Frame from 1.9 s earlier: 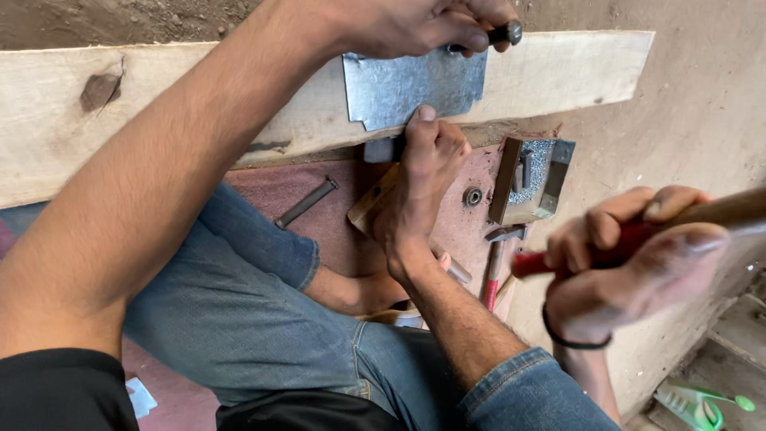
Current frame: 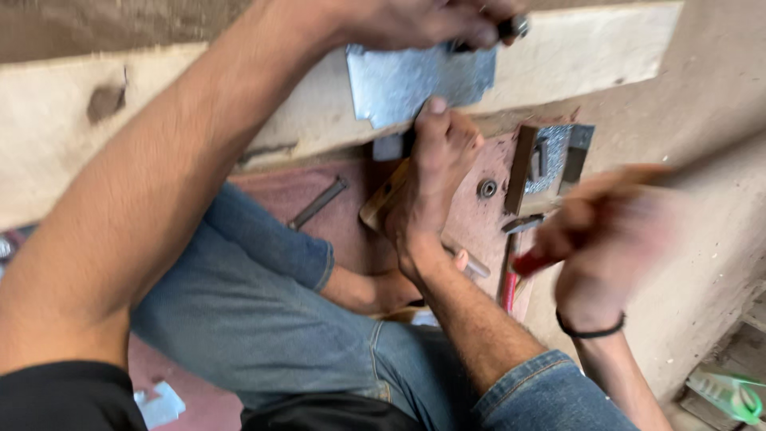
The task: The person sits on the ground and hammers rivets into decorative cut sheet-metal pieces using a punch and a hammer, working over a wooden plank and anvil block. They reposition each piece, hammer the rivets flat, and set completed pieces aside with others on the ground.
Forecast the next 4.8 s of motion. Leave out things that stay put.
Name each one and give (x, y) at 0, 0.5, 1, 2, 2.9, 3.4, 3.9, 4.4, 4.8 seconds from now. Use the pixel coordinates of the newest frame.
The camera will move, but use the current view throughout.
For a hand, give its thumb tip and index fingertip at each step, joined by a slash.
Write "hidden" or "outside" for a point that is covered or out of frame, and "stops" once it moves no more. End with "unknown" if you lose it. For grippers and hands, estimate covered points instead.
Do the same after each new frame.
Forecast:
large hammer with red-tipped wooden handle: (682, 177) (744, 192) (548, 145) (610, 283) (624, 127) (659, 187) (697, 192) (580, 140) (604, 153)
steel punch: (500, 31) (501, 35) outside (490, 44) (493, 51) (492, 56) (491, 60) (491, 62) (487, 76)
left hand: (498, 39)/(505, 30) (493, 48)/(507, 33) outside (469, 57)/(497, 39) (475, 64)/(462, 57) unknown
right hand: (672, 188)/(607, 200) (663, 196)/(605, 223) (539, 191)/(519, 210) (688, 226)/(628, 231) (633, 201)/(581, 224) (649, 199)/(587, 220) (658, 198)/(594, 220) (595, 195)/(557, 222) (596, 208)/(551, 225)

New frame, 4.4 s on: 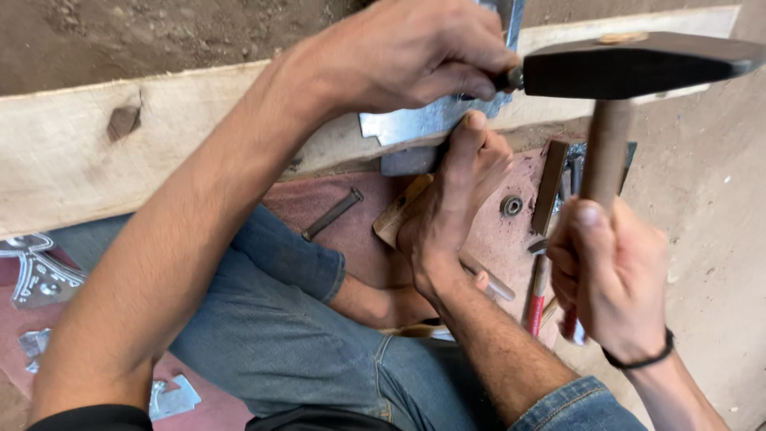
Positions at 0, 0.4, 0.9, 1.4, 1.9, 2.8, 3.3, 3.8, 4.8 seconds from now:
large hammer with red-tipped wooden handle: (604, 162) (630, 177) (631, 310) (586, 171) (735, 268) (678, 165) (651, 166) (628, 158) (562, 152)
steel punch: (505, 80) (500, 94) (501, 90) (494, 92) (446, 56) outside outside outside outside
decorative cut sheet-metal plate with two prongs: (433, 114) (433, 114) (433, 114) (433, 114) (447, 59) (436, 44) (443, 45) (442, 47) (451, 44)
left hand: (484, 90)/(512, 71) (474, 105)/(498, 86) (468, 97)/(502, 79) (473, 100)/(500, 84) outside/(396, 9) (391, 24)/outside (396, 0)/(379, 2) (398, 2)/(379, 1) (431, 11)/outside
right hand: (618, 223)/(578, 249) (617, 238)/(570, 251) (701, 263)/(632, 267) (595, 229)/(582, 256) outside/(651, 284) (686, 243)/(580, 229) (664, 228)/(566, 220) (645, 220)/(552, 214) (554, 180)/(525, 203)

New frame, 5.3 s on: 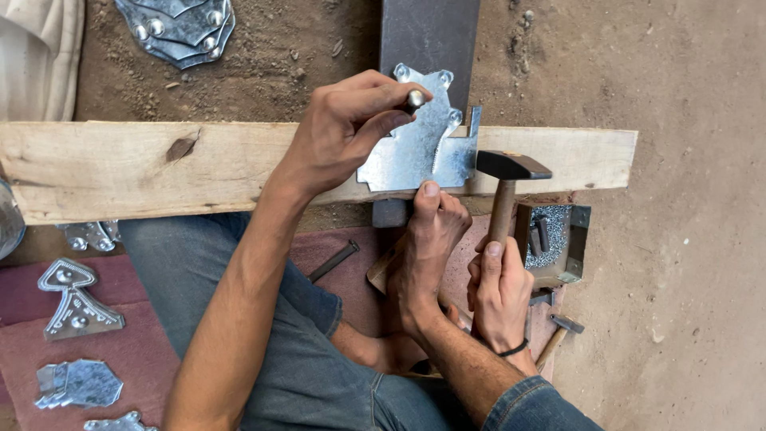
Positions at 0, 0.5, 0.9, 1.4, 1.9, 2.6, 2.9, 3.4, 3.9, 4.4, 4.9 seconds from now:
large hammer with red-tipped wooden handle: (500, 221) (729, 283) (730, 205) (555, 164) (565, 151) (624, 173) (596, 167) (481, 174) (628, 198) (495, 171) (514, 186)
steel punch: (410, 102) (416, 105) (415, 106) (417, 108) (416, 108) (420, 113) (420, 113) (411, 120) (422, 119) (418, 124) (427, 125)
left hand: (407, 117)/(425, 91) (402, 115)/(424, 95) (404, 115)/(423, 96) (408, 119)/(422, 98) (408, 122)/(424, 101) (411, 126)/(425, 103) (413, 126)/(423, 105) (413, 129)/(425, 105) (415, 132)/(427, 107) (415, 135)/(426, 114) (414, 137)/(433, 115)
right hand: (493, 243)/(479, 257) (723, 253)/(640, 270) (666, 226)/(603, 227) (564, 203)/(532, 217) (546, 211)/(517, 228) (552, 216)/(527, 222) (552, 222)/(528, 236) (517, 213)/(502, 231) (559, 217)/(529, 241) (515, 223)/(512, 245) (530, 247)/(516, 260)

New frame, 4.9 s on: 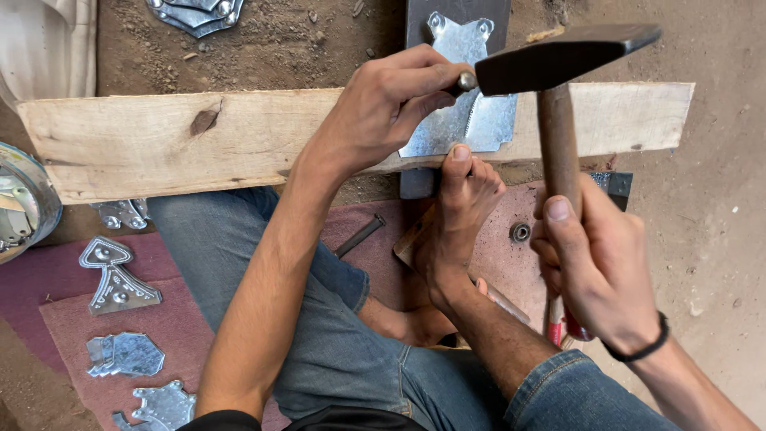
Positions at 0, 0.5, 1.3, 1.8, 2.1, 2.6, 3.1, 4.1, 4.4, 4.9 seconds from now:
large hammer with red-tipped wooden handle: (559, 150) (572, 148) (675, 234) (557, 148) (549, 155) (643, 267) (572, 180) (575, 162) (546, 170) (661, 271)
steel punch: (461, 84) (464, 89) (466, 94) (466, 97) (464, 99) (470, 103) (468, 114) (472, 112) (467, 112) (473, 115)
left hand: (446, 98)/(468, 72) (447, 101)/(470, 72) (454, 108)/(474, 79) (454, 109)/(468, 86) (455, 112)/(472, 87) (459, 116)/(472, 91) (458, 126)/(475, 103) (457, 122)/(475, 97) (456, 122)/(472, 98) (455, 129)/(473, 103)
right hand: (578, 216)/(558, 232) (586, 202)/(560, 221) (639, 219)/(581, 247) (585, 206)/(561, 228) (598, 207)/(565, 228) (583, 217)/(565, 230) (568, 226)/(543, 238) (589, 233)/(564, 247) (577, 228)/(553, 240) (662, 225)/(603, 254)

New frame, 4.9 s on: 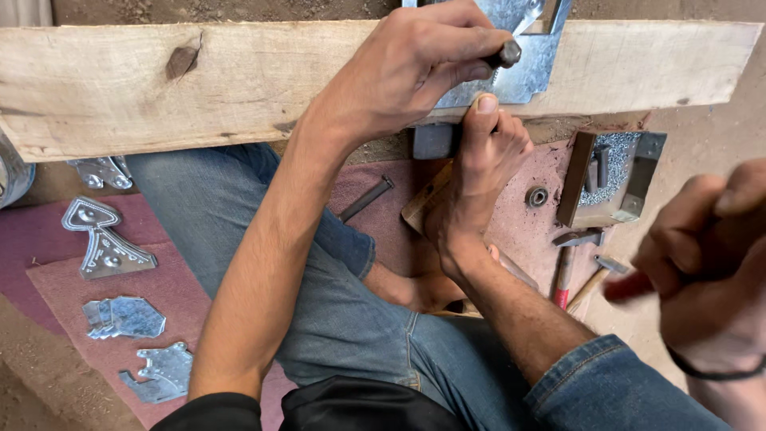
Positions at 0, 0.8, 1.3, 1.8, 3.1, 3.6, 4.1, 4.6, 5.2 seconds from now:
large hammer with red-tipped wooden handle: (718, 245) (571, 149) (567, 154) (585, 151) (697, 108) outside (624, 153) (718, 144) (667, 105)
steel punch: (503, 55) outside outside outside outside (533, 58) (529, 75) (552, 8) (552, 20)
decorative cut sheet-metal plate with two prongs: (509, 66) (487, 23) (472, 39) (478, 71) stops
left hand: (480, 72)/(505, 39) outside outside outside (537, 11)/outside (513, 70)/(548, 42) (505, 80)/(529, 62) (529, 20)/outside (526, 29)/(545, 12)
right hand: (733, 191)/(645, 224) (586, 207)/(552, 223) (575, 195)/(542, 217) (582, 192)/(549, 214) (652, 188)/(613, 196) (543, 119)/(560, 90) (502, 122)/(495, 125) (499, 114)/(496, 117) (496, 114)/(498, 117)

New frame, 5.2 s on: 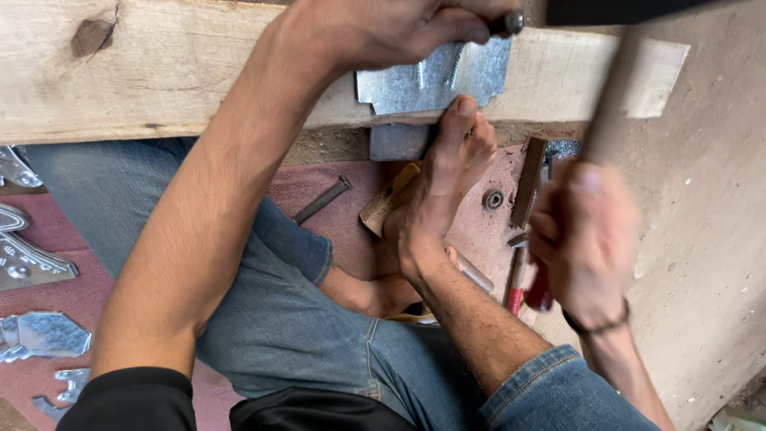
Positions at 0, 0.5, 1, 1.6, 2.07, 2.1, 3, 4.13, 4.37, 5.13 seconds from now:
large hammer with red-tipped wooden handle: (608, 114) (661, 240) (582, 124) (683, 218) (647, 115) (648, 118) (623, 127) (618, 153) (616, 160) (488, 201)
steel punch: (505, 25) (500, 49) outside outside (478, 23) (480, 39) (445, 10) (475, 43) (470, 46) hidden
decorative cut sheet-metal plate with two prongs: (433, 69) (433, 69) (433, 69) (433, 69) (433, 69) (433, 69) (433, 69) (433, 69) (433, 69) outside
left hand: (481, 32)/(499, 17) (483, 66)/(501, 48) outside (430, 8)/outside (444, 50)/(461, 30) (447, 62)/(468, 38) (432, 11)/(433, 13) (448, 54)/(475, 32) (440, 52)/(458, 32) outside
right hand: (452, 116)/(455, 120) (460, 113)/(456, 117) (549, 211)/(535, 206) (503, 113)/(485, 123) (608, 188)/(563, 185) (611, 176)/(560, 174) (581, 216)/(556, 214) (471, 120)/(462, 119) (576, 193)/(532, 203) (432, 130)/(450, 115)

